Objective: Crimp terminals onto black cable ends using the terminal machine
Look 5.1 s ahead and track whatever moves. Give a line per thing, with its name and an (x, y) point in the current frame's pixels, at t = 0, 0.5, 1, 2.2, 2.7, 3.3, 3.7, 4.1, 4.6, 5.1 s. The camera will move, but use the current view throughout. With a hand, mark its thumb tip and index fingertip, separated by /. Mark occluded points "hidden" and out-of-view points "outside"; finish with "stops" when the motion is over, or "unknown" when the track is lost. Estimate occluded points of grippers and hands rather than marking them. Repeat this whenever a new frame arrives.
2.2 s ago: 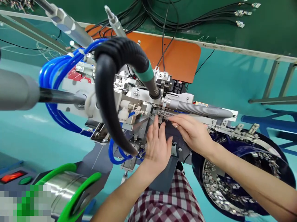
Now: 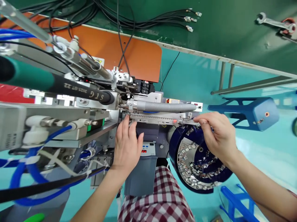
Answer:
silver L-shaped hex key: (191, 120) (188, 122) (184, 122) (191, 121) (193, 121) (195, 120) (195, 121) (194, 122) (161, 136) (130, 120)
left hand: (143, 133)/(138, 122) (143, 134)/(138, 123) (142, 133)/(138, 123) (140, 132)/(136, 121) (138, 132)/(134, 120) (139, 134)/(135, 122) (137, 132)/(135, 120) (136, 131)/(134, 119) (137, 139)/(136, 126) (141, 161)/(144, 150)
right hand: (201, 120)/(195, 121) (197, 125)/(191, 124) (194, 124)/(188, 123) (201, 124)/(196, 123) (204, 124)/(197, 122) (207, 124)/(200, 122) (207, 124)/(200, 122) (206, 126)/(200, 124) (174, 145)/(164, 141) (139, 128)/(130, 123)

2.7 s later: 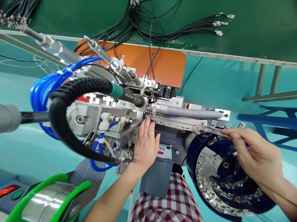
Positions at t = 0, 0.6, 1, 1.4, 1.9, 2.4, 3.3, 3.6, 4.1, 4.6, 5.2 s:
silver L-shaped hex key: (217, 131) (221, 130) (220, 131) (219, 132) (182, 141) (153, 122) (152, 121) (152, 121) (153, 121) (154, 121) (156, 121)
left hand: (158, 134)/(155, 123) (158, 136)/(156, 125) (157, 134)/(156, 123) (156, 133)/(155, 122) (157, 140)/(157, 128) (159, 162)/(162, 152) (160, 163)/(162, 153) (159, 162)/(162, 152) (155, 146)/(156, 134) (157, 134)/(155, 122) (157, 134)/(154, 122)
right hand: (231, 136)/(223, 133) (236, 136)/(227, 133) (236, 137)/(227, 133) (235, 138)/(226, 135) (195, 153)/(185, 147) (160, 130)/(153, 125) (159, 129)/(151, 124) (159, 129)/(152, 124) (159, 128)/(154, 123) (161, 128)/(155, 123) (163, 129)/(156, 124)

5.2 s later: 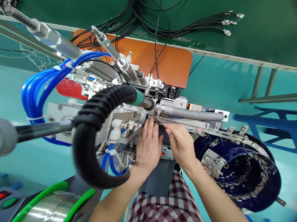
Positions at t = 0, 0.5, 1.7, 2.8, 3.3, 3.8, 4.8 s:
silver L-shaped hex key: (161, 123) (162, 123) (168, 129) (168, 132) (160, 128) (159, 126) (160, 123)
left hand: (160, 135)/(158, 123) (160, 136)/(159, 125) (161, 150)/(162, 137) (159, 137)/(158, 126) stops
right hand: (168, 131)/(162, 126) (168, 131)/(162, 126) (176, 138)/(169, 132) (175, 142)/(170, 136) (165, 136)/(160, 129) (165, 134)/(159, 127) (165, 133)/(159, 125)

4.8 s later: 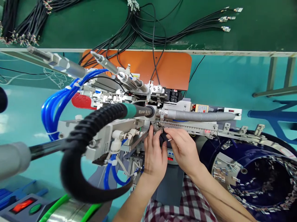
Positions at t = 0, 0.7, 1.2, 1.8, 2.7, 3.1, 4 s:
silver L-shaped hex key: (163, 128) (164, 127) (173, 131) (175, 133) (180, 155) (176, 151) (161, 137)
left hand: (163, 143)/(162, 131) (163, 143)/(162, 131) (164, 142)/(163, 130) (163, 141)/(162, 130) (170, 169)/(176, 167) (172, 167)/(176, 162) (169, 167)/(173, 164)
right hand: (170, 138)/(163, 130) (170, 136)/(163, 128) (180, 141)/(173, 133) (182, 144)/(177, 136) (179, 162)/(173, 160) (174, 154)/(170, 154) (161, 139)/(160, 141)

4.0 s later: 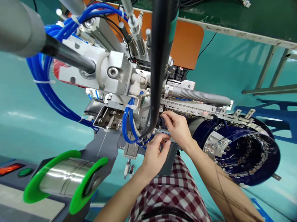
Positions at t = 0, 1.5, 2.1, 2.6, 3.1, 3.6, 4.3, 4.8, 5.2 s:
silver L-shaped hex key: (162, 114) (160, 114) (155, 116) (162, 116) (213, 141) (231, 151) (232, 153) (227, 151) (222, 149)
left hand: (168, 141)/(171, 139) (164, 145)/(167, 144) (166, 146)/(168, 146) (167, 145)/(169, 144) (161, 108)/(161, 107) (160, 109)/(163, 108) (164, 107)/(162, 101) (165, 111)/(160, 100) (165, 112)/(160, 100)
right hand: (163, 115)/(161, 118) (152, 111)/(151, 116) (152, 112)/(152, 117) (161, 113)/(160, 117) (211, 141)/(206, 139) (230, 151)/(226, 150) (234, 152)/(228, 150) (230, 150)/(223, 148) (224, 149)/(217, 146)

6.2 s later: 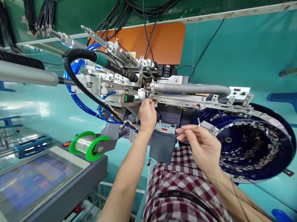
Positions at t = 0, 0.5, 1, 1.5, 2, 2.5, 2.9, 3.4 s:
silver L-shaped hex key: (187, 131) (187, 130) (183, 129) (181, 129) (184, 129) (185, 130) (176, 130) (159, 123)
left hand: (152, 102)/(154, 103) (152, 102)/(153, 99) (153, 104)/(150, 97) (154, 104)/(151, 96) (153, 102)/(152, 101) (153, 102)/(153, 102) (152, 104)/(154, 105) (157, 120)/(158, 121)
right hand: (186, 131)/(183, 129) (187, 130)/(183, 129) (182, 130)/(178, 128) (180, 129)/(176, 128) (183, 129)/(178, 128) (184, 130)/(180, 128) (176, 128)/(171, 127) (162, 119)/(159, 127)

